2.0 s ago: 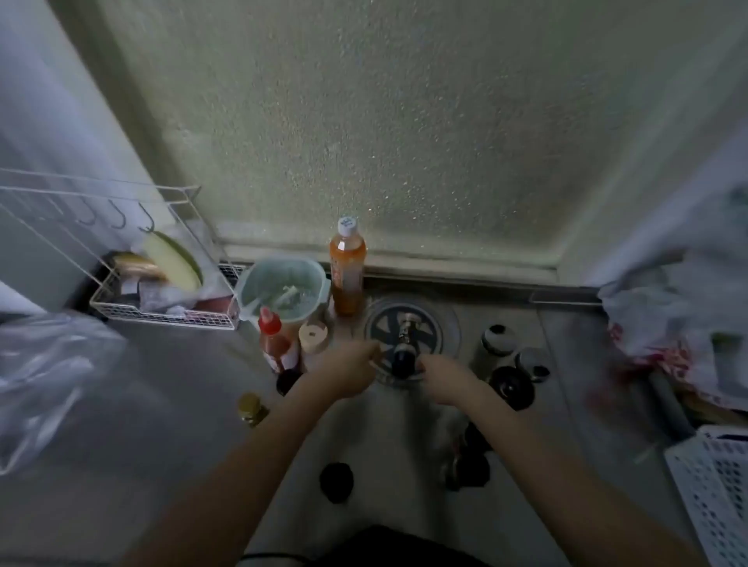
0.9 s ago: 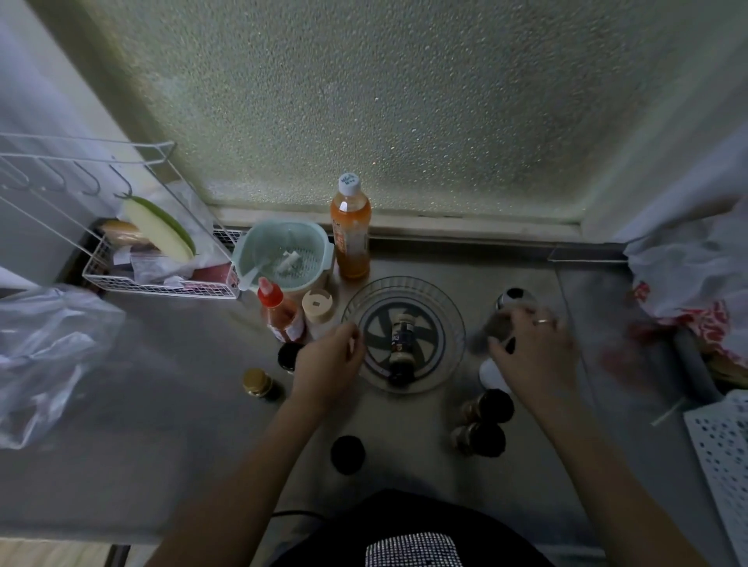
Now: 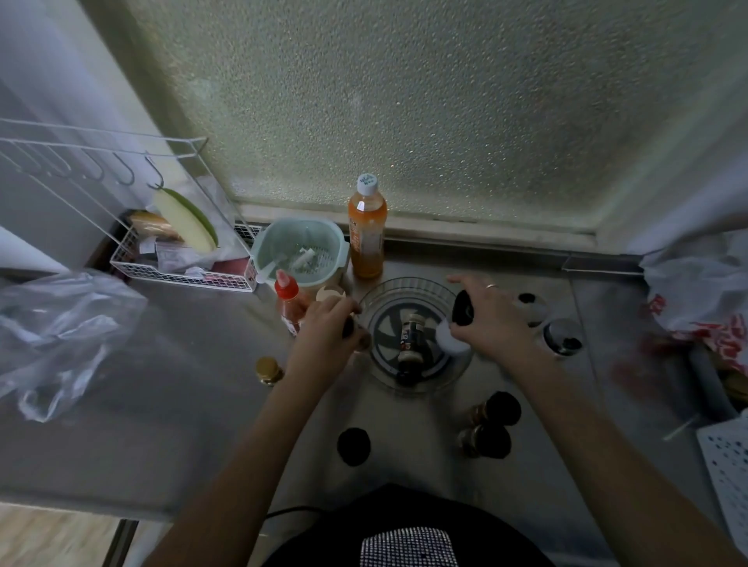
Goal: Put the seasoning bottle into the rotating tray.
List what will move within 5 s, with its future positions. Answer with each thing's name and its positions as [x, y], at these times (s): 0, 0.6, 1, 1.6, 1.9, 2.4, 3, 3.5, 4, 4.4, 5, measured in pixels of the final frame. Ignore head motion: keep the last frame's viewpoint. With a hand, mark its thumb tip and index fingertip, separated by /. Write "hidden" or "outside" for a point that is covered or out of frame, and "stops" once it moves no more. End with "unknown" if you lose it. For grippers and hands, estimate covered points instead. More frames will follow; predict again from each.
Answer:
black-capped spice jar: [410, 347] [413, 322] [394, 335] [389, 309] [389, 309] [389, 309] [389, 309] [389, 309] [389, 309] [389, 309] [384, 290]
black-capped spice jar: [354, 332] [384, 323] stops
black-capped spice jar: [354, 445] [354, 445] [354, 445] [351, 452] [356, 451] [396, 351] [402, 350] [407, 350] hidden hidden hidden
black-capped spice jar: [486, 441] [486, 441] [486, 441] [486, 441] [462, 436] [421, 363] [425, 358] [424, 348] [422, 332] [422, 350] [418, 357]
black-capped spice jar: [497, 410] [497, 410] [497, 410] [488, 413] [467, 406] [432, 338] [432, 341] [431, 337] [447, 350] [442, 356] [437, 357]
left hand: [361, 328]/[360, 311] [395, 339]/[387, 295] [375, 366]/[370, 361] [385, 456]/[379, 416] [377, 442]/[379, 418] [403, 358]/[404, 342] [398, 357]/[410, 326] [415, 360]/[418, 314] [436, 337]/[421, 315] [429, 359]/[426, 332] [424, 371]/[427, 329]
right hand: [450, 324]/[447, 278] [431, 388]/[412, 366] [398, 356]/[402, 320] [468, 401]/[498, 369] [467, 406]/[472, 391] [427, 345]/[432, 315] [431, 358]/[427, 314] [434, 349]/[427, 304] [441, 337]/[435, 292] [437, 354]/[429, 333] [399, 293]/[395, 282]

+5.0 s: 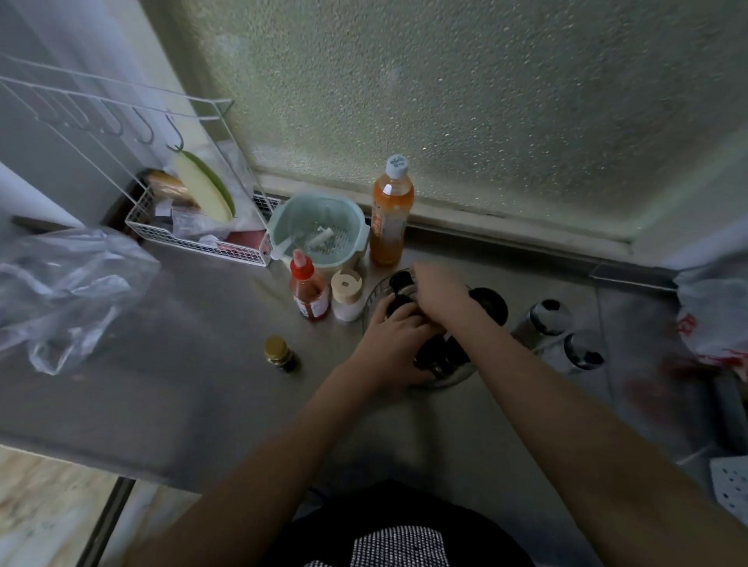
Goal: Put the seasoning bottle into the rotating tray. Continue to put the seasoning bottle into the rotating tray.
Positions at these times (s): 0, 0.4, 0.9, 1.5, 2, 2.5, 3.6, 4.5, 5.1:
black-capped spice jar: [404, 283] [409, 263] [412, 285] [399, 290] stops
steel-topped shaker with dark seasoning: [541, 324] [541, 324] [541, 324] [539, 327] [535, 306] [450, 265] [424, 280] stops
steel-topped shaker with white seasoning: [575, 353] [575, 353] [575, 353] [549, 362] [548, 344] hidden [474, 293] hidden hidden
small yellow-capped jar: [279, 353] [279, 353] [279, 353] [315, 346] [352, 339] [370, 308] [377, 310] stops
beige-capped white seasoning bottle: [347, 295] [347, 295] [347, 295] [347, 295] [347, 295] [347, 295] [346, 282] [401, 252] [443, 308]
red sauce squeeze bottle: [309, 288] [309, 288] [309, 288] [309, 288] [309, 288] [309, 288] [309, 288] [313, 291] [358, 271]
left hand: [435, 369]/[442, 326] [429, 357]/[441, 326] [410, 367]/[420, 301] [309, 339]/[297, 331] [364, 322]/[351, 321] [378, 302]/[375, 297] [361, 299]/[362, 287] [336, 297]/[309, 281] [385, 284]/[365, 264]
right hand: [417, 285]/[414, 273] [399, 287]/[409, 265] [414, 274]/[401, 256] [520, 339]/[542, 306] [526, 322]/[538, 280] [456, 280]/[442, 235] [438, 262]/[444, 251] [403, 271]/[428, 232] [460, 311]/[441, 267]

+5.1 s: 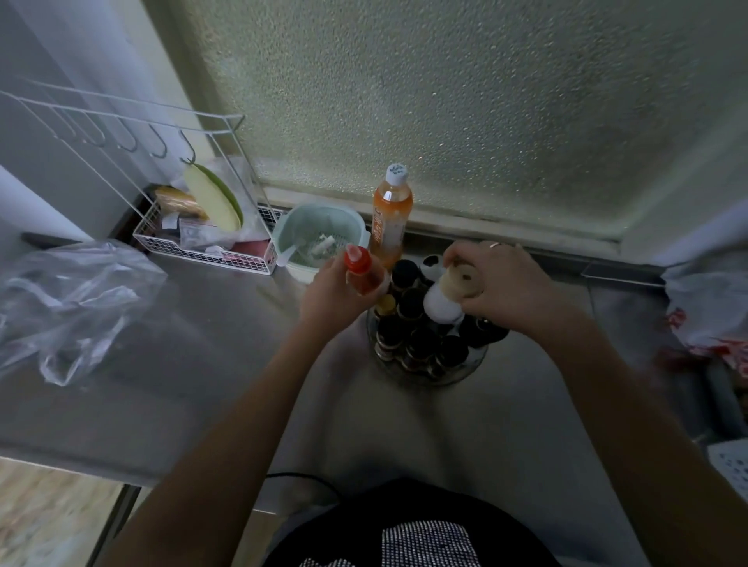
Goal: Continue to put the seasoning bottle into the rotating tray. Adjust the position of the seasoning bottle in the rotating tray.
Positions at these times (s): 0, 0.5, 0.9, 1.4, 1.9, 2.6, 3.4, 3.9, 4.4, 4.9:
clear round rotating tray: [427, 331] [427, 331] [427, 331] [432, 331] [430, 333] [437, 351] stops
black-capped spice jar: [404, 277] [404, 277] [404, 277] [404, 277] [404, 277] [404, 277] [396, 322] [396, 314] [402, 314] [386, 327]
black-topped salt grinder: [482, 331] [482, 331] [482, 331] [482, 331] [482, 331] [482, 331] [482, 331] [482, 331] [503, 337] [506, 224]
steel-topped shaker with dark seasoning: [431, 270] [431, 270] [431, 270] [431, 270] [431, 270] [431, 270] [415, 305] [438, 295] stops
beige-capped white seasoning bottle: [451, 293] [448, 298] [457, 328] stops
red sauce squeeze bottle: [363, 272] [373, 274] [376, 279] [376, 300] [346, 282] [338, 320] stops
left hand: [390, 284]/[370, 266] [392, 297]/[379, 263] [379, 308]/[376, 269] [377, 332]/[377, 285] [364, 300]/[350, 281] [357, 335]/[337, 307] [395, 352]/[389, 294] [385, 347]/[388, 287] [395, 329]/[394, 290] [391, 342]/[379, 306]
right hand: [463, 305]/[443, 265] [457, 295]/[432, 278] [450, 302]/[445, 273] [490, 326]/[499, 308] [450, 368]/[464, 378] [523, 349]/[533, 339] [426, 317]/[392, 287] [445, 309]/[431, 273] [463, 324]/[486, 289] [481, 197]/[489, 180]

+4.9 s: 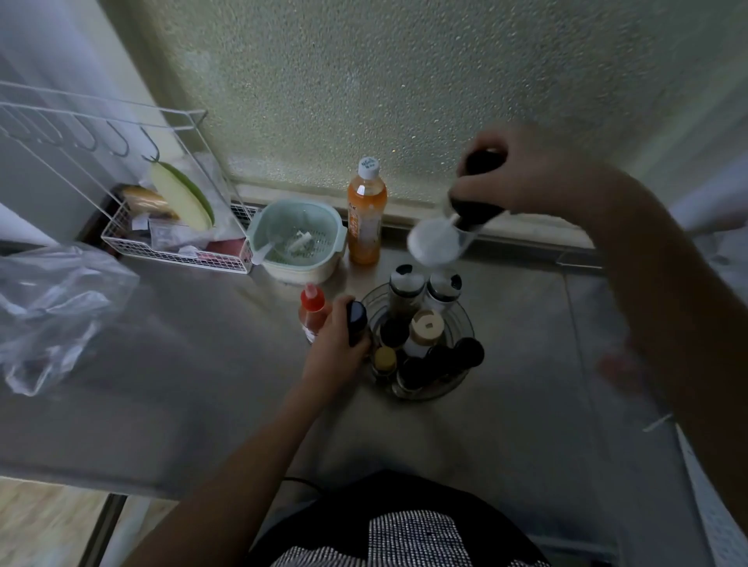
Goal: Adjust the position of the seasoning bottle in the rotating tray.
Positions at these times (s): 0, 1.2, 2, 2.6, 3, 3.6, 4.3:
black-capped spice jar: [356, 320] [351, 349] [361, 339] [374, 347] [374, 348] [378, 344] [387, 342]
black-topped salt grinder: [458, 213] [359, 297] [376, 304] stops
black-capped spice jar: [394, 332] [394, 332] [394, 332] [394, 332] [394, 332] [407, 334] [410, 324]
beige-capped white seasoning bottle: [423, 332] [423, 332] [424, 330] [480, 301] [463, 306] [469, 315] [469, 315]
left hand: [368, 336]/[355, 300] [365, 364]/[352, 341] [374, 355]/[360, 333] [383, 360]/[373, 313] [382, 364]/[373, 315] [377, 361]/[373, 326] [376, 349]/[384, 344]
right hand: [445, 188]/[454, 171] [365, 303]/[349, 280] [417, 341]/[416, 308] [465, 311]/[473, 285] [456, 311]/[458, 281] [403, 351]/[396, 322] [410, 341]/[407, 309]

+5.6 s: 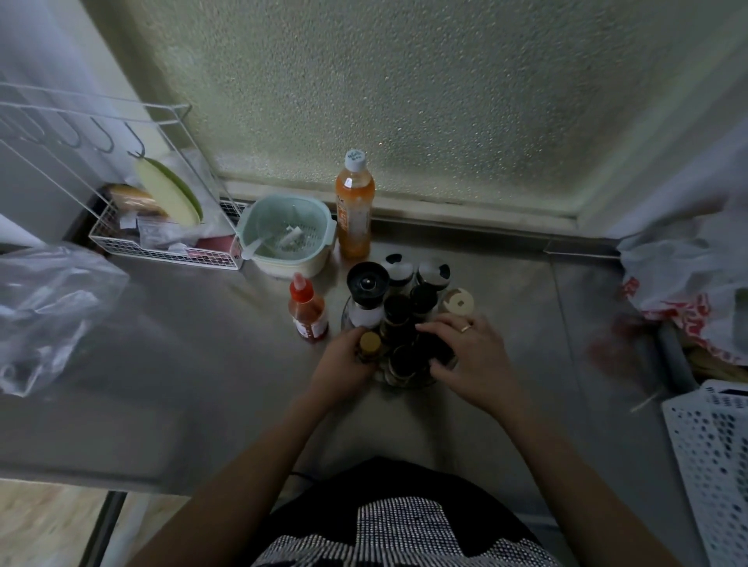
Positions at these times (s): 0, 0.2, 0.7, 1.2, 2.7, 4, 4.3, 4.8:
clear round rotating tray: [402, 332] [402, 332] [402, 332] [402, 332] [402, 332] [402, 332] [404, 327] [417, 283]
black-capped spice jar: [402, 365] [402, 365] [402, 365] [399, 369] [392, 344] stops
black-capped spice jar: [430, 346] [429, 331] [423, 327] stops
small yellow-capped jar: [369, 346] [367, 343] [366, 342] [366, 344] [334, 363] [415, 352] stops
red sauce squeeze bottle: [307, 309] [307, 309] [307, 309] [307, 309] [362, 315] [360, 321] stops
left hand: [376, 359]/[377, 342] [374, 358]/[374, 343] [375, 358]/[374, 343] [373, 356]/[373, 336] [351, 374]/[333, 359] [363, 359]/[352, 384] [363, 352]/[365, 371] [377, 305]/[376, 318]
right hand: [431, 360]/[418, 322] [421, 339]/[424, 303] [444, 362]/[450, 327] [392, 388]/[389, 343] [352, 306]/[357, 296] [465, 365]/[470, 382] [441, 359]/[437, 382] [452, 321]/[444, 336]

